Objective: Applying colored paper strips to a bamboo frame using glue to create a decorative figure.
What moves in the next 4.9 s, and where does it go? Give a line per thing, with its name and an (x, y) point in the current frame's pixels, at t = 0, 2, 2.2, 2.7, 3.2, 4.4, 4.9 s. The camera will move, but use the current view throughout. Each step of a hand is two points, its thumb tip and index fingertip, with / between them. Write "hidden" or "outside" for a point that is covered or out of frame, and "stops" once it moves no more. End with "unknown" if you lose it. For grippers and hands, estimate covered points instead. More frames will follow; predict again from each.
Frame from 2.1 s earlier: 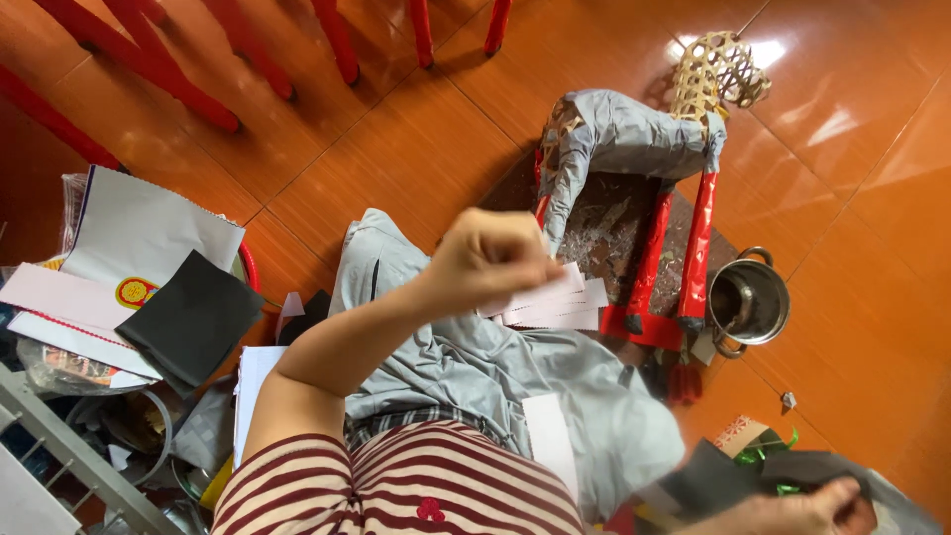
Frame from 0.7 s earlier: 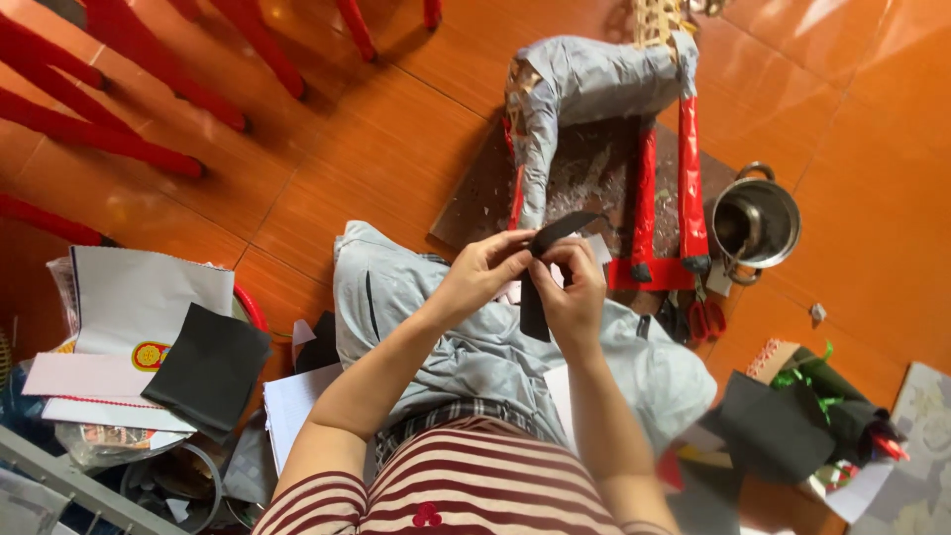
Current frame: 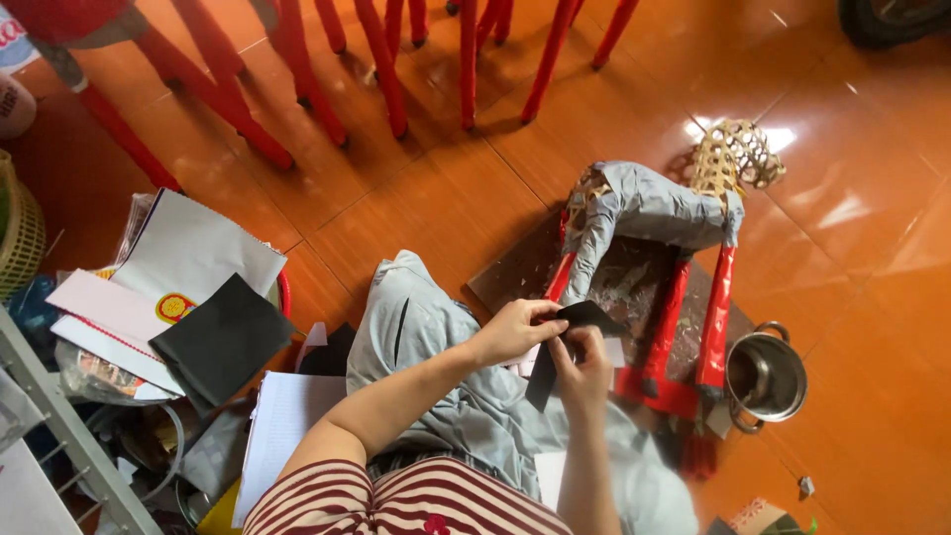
black paper sheet: (565, 334) (549, 366) (552, 369) (485, 365) (486, 390) (526, 363) (528, 344)
left hand: (563, 327)/(570, 322) (520, 326)/(529, 331) (518, 317)/(524, 321) (454, 318)/(461, 317) (469, 348)/(474, 344) (499, 333)/(519, 345) (508, 314)/(531, 328)
right hand: (554, 338)/(566, 341) (732, 479)/(735, 463) (673, 402)/(680, 388) (587, 308)/(584, 304) (556, 353)/(545, 347) (563, 366)/(584, 341) (527, 376)/(541, 355)

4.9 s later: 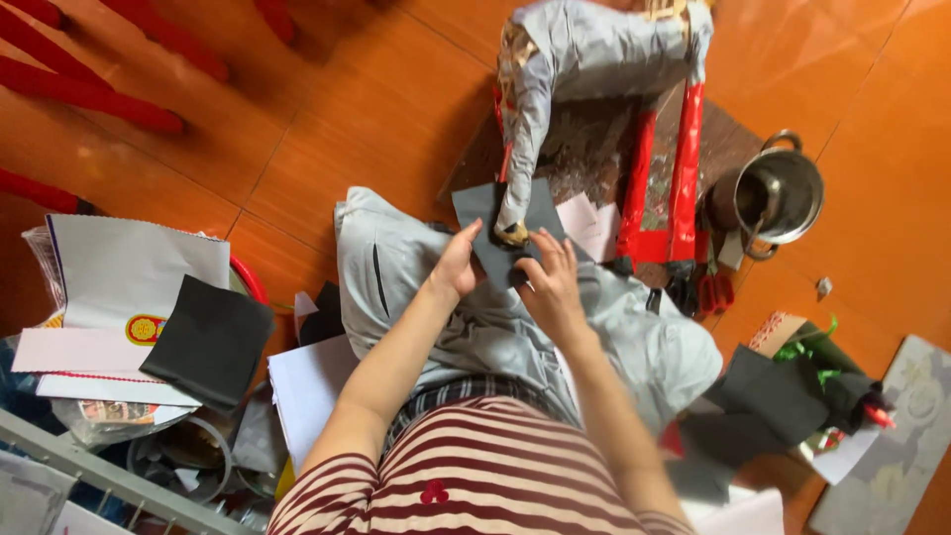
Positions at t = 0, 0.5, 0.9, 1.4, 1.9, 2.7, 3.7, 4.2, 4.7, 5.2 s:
bamboo horse figure: (609, 52) (586, 76) (576, 85) (566, 87) (570, 95) (567, 99) (569, 96) (576, 93) stops
black paper sheet: (505, 245) (493, 229) (495, 231) (502, 240) (511, 246) (525, 243) (499, 265) (499, 251) stops
long red paper strip with white back: (552, 388) (552, 388) (552, 388) (552, 388) (552, 388) (552, 388) (552, 388) (552, 388) (560, 397) (665, 387)
left hand: (477, 219)/(506, 225) (490, 237)/(496, 226) (504, 238)/(507, 228) (506, 219)/(511, 209) (518, 230)/(508, 209) (521, 236)/(518, 222) (501, 232)/(504, 205) (517, 244)/(509, 230) stops
right hand: (512, 282)/(520, 256) (516, 225)/(529, 228) (514, 226)/(525, 229) (510, 216)/(523, 227) (532, 219)/(530, 231) (524, 243)/(509, 235) (479, 192)/(521, 150) (557, 355)/(577, 324) (554, 372)/(567, 330) (708, 306)/(699, 301)

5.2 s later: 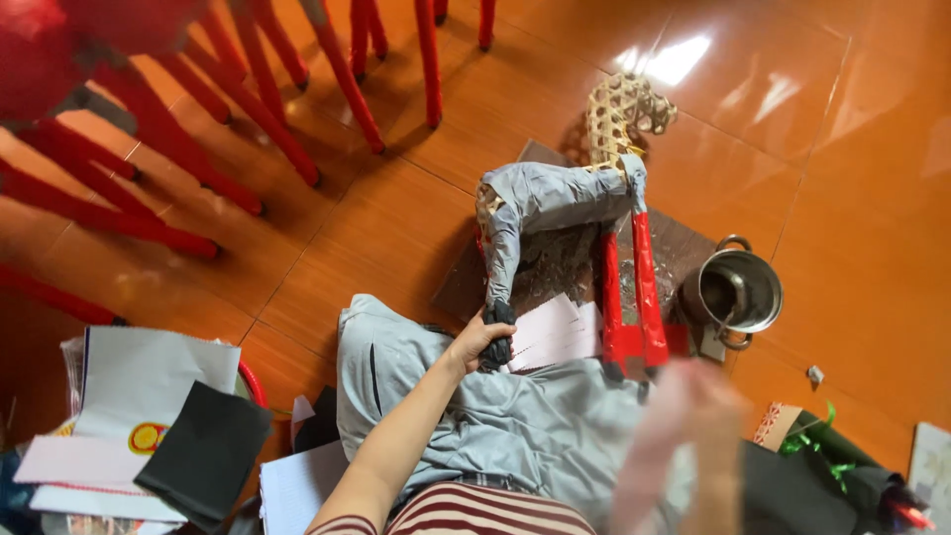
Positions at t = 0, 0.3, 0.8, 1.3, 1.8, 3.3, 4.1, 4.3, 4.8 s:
bamboo horse figure: (559, 198) (582, 198) (612, 181) (610, 178) (617, 178) (607, 170) (563, 184) (563, 191) (560, 193)
black paper sheet: (496, 336) (474, 343) (448, 342) (444, 345) (448, 343) (461, 337) (510, 319) (500, 338) (510, 342)
long red paper strip with white back: (651, 446) (773, 371) (759, 351) (756, 342) (741, 428) (741, 428) (633, 383) (584, 372) (570, 366)
glue stick applicator: hidden hidden (735, 300) (734, 293) (751, 308) (705, 276) hidden hidden hidden
left hand: (514, 328)/(506, 309) (507, 334)/(502, 319) (505, 328)/(504, 303) (504, 326)/(501, 303) (508, 325)/(505, 302) (507, 316)/(504, 306) (497, 278)/(510, 295) (493, 272)/(516, 289) (471, 271)/(489, 295)
right hand: (696, 376)/(689, 373) (832, 303)/(843, 308) (726, 264)/(735, 274) (726, 265)/(723, 272) (659, 238)/(677, 232) (692, 279)/(688, 268) (568, 343)/(565, 309) (499, 323)/(494, 296) (487, 325)/(477, 305)

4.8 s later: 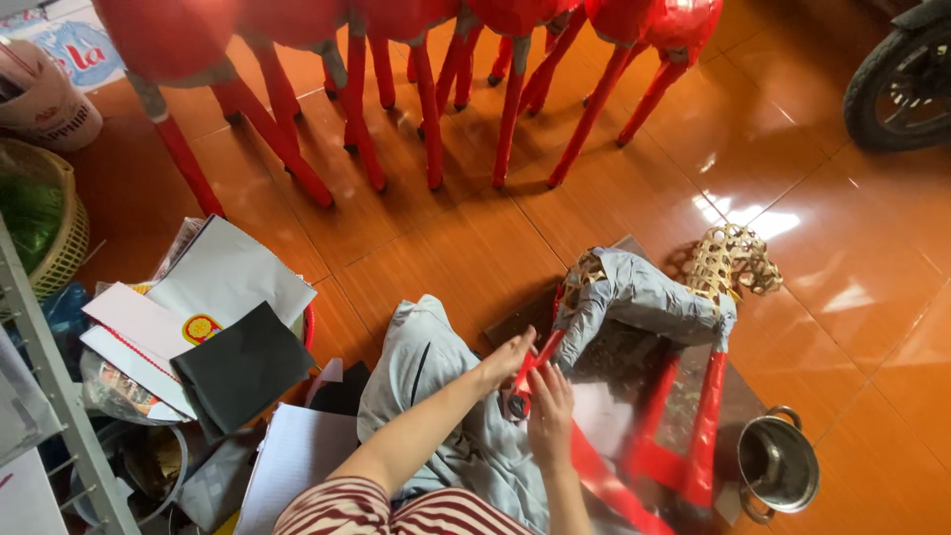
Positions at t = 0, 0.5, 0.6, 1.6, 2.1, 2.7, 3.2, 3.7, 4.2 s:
bamboo horse figure: (654, 302) (654, 294) (658, 295) (667, 314) (667, 314) (682, 310) (685, 305) (681, 294) (668, 294)
long red paper strip with white back: (588, 464) (596, 461) (600, 462) (613, 413) (620, 412) (623, 412) (609, 443) (614, 445) (526, 344)
left hand: (534, 332)/(539, 361) (550, 368)/(551, 375) (550, 370)/(552, 374) (550, 357)/(555, 362) (558, 354)/(552, 342) (575, 375)/(572, 362) (575, 387)/(569, 368) (551, 369)/(564, 391) (529, 331)/(512, 292)
right hand: (536, 390)/(535, 367) (531, 393)/(559, 363) (531, 393)/(562, 362) (601, 400)/(601, 397) (602, 399)/(600, 405) (607, 398)/(604, 404) (581, 384)/(598, 372) (561, 366)/(560, 368) (563, 367)/(552, 370)

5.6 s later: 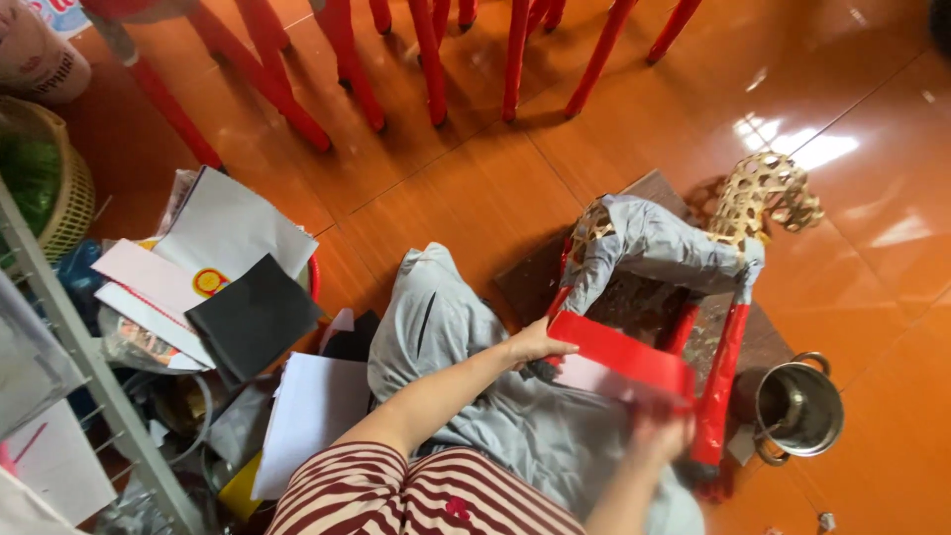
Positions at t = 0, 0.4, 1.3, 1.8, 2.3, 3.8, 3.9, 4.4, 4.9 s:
bamboo horse figure: (676, 250) (679, 252) (680, 248) (682, 249) (694, 243) (683, 234) (680, 232) (676, 248) (679, 246)
long red paper strip with white back: (624, 357) (620, 351) (571, 211) (629, 332) (612, 332) (613, 307) (620, 309) (586, 296) (574, 304)
left hand: (578, 349)/(578, 334) (581, 345)/(584, 330) (627, 275)/(630, 251) (594, 330)/(575, 281) (586, 332)/(576, 285) (597, 304)/(594, 289) (596, 301)/(595, 286) (597, 306)/(590, 291) (596, 305)/(575, 277)
right hand: (678, 394)/(675, 381) (580, 329)/(573, 327) (568, 320)/(594, 305) (618, 326)/(606, 320) (642, 371)/(631, 369) (639, 317)/(635, 305) (661, 324)/(661, 312) (600, 288)/(593, 290) (608, 281)/(595, 273)

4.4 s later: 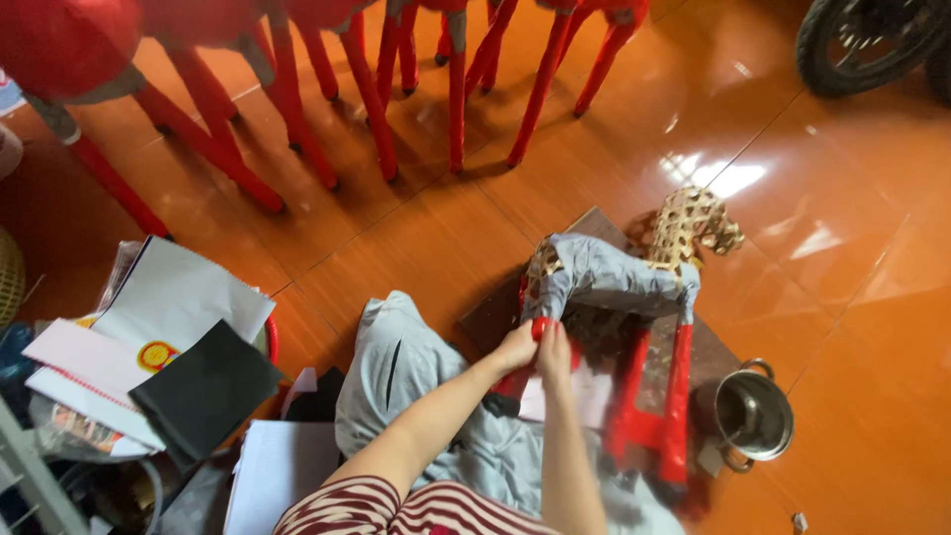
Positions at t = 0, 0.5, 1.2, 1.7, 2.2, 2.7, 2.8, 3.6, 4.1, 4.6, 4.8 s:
long red paper strip with white back: (541, 330) (530, 339) (538, 333) (537, 327) (531, 324) (579, 308) (572, 307) (551, 316) (553, 320) (562, 335) (576, 338)
left hand: (552, 339)/(544, 325) (550, 338)/(528, 313) (552, 340)/(544, 340) (546, 332)/(536, 320) (542, 279)/(519, 238) (581, 303)/(573, 264) (561, 305)/(536, 274) (561, 318)/(555, 325) (564, 334)/(554, 335) (566, 345)/(563, 343) (550, 325)/(565, 347)
right hand: (553, 321)/(547, 324) (560, 314)/(547, 307) (514, 374)/(514, 365) (553, 322)/(547, 325) (563, 307)/(545, 313) (575, 306)/(573, 307) (582, 306)/(578, 311) (511, 371)/(522, 358) (517, 373)/(536, 360) (584, 338)/(577, 333) (595, 346)/(593, 346)

